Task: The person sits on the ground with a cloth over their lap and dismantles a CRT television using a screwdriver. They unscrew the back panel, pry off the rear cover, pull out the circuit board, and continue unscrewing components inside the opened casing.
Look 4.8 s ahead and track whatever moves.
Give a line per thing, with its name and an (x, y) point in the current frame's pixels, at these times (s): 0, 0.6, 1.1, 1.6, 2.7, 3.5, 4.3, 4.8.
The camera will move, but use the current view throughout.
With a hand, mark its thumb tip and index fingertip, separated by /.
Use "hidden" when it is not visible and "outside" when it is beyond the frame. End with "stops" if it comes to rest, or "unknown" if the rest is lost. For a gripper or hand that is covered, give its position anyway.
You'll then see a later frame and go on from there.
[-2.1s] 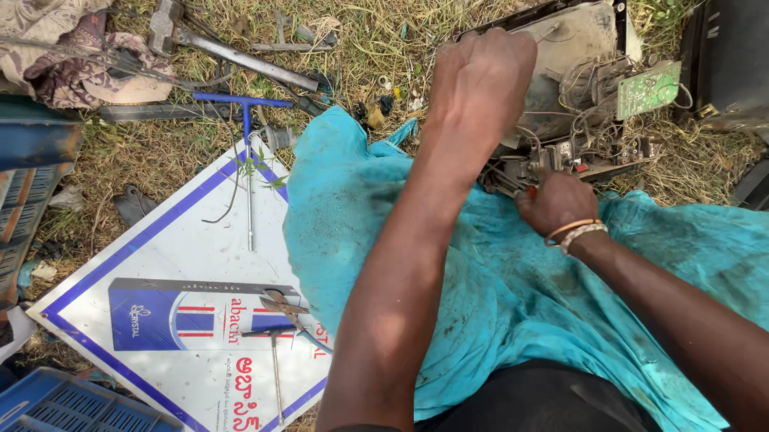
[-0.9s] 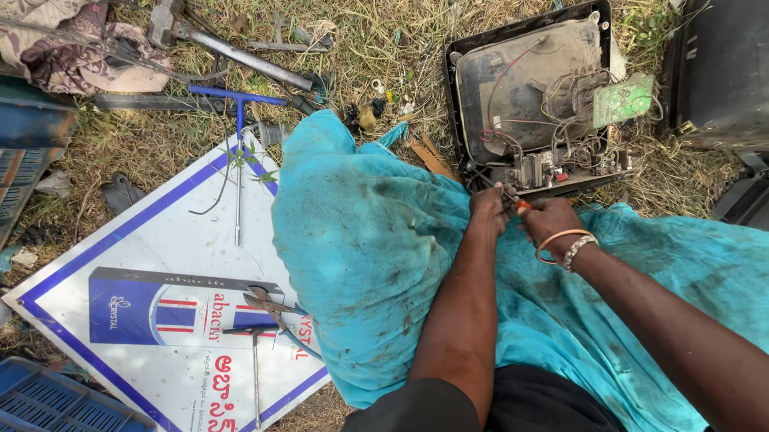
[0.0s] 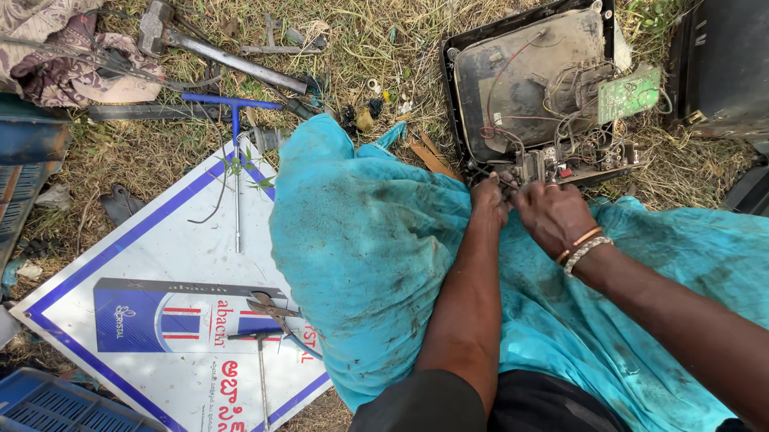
long screwdriver with orange-red handle: (517, 197) (526, 191) (517, 195) (530, 188) (763, 173) (634, 108) (514, 92) (569, 167)
left hand: (494, 163)/(510, 171) (487, 164)/(503, 170) (482, 164)/(497, 166) (450, 181)/(450, 180) (441, 138)/(438, 144) (468, 57)/(477, 70) (470, 62)/(483, 63) (376, 100)/(369, 102)
right hand: (532, 209)/(528, 193) (535, 208)/(544, 199) (535, 215)/(525, 200) (539, 210)/(536, 190) outside (653, 146)/(661, 123) (526, 109)/(532, 92) (605, 198)/(614, 181)

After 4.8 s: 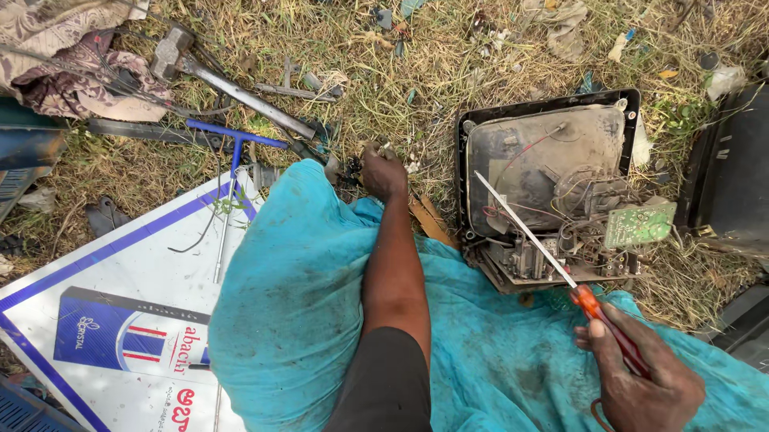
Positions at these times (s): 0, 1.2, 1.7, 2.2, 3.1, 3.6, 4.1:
long screwdriver with orange-red handle: (565, 276) hidden hidden hidden (525, 165) (527, 152) (542, 136)

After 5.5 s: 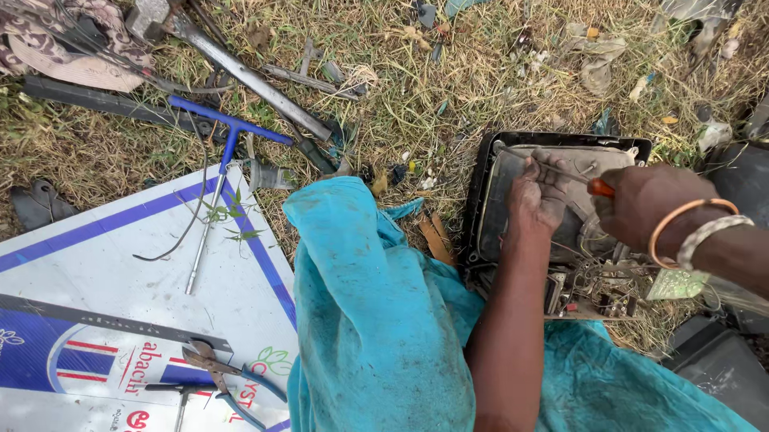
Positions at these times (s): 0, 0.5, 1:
right hand: (609, 208)/(616, 182) (607, 215)/(598, 196) (594, 205)/(592, 204)

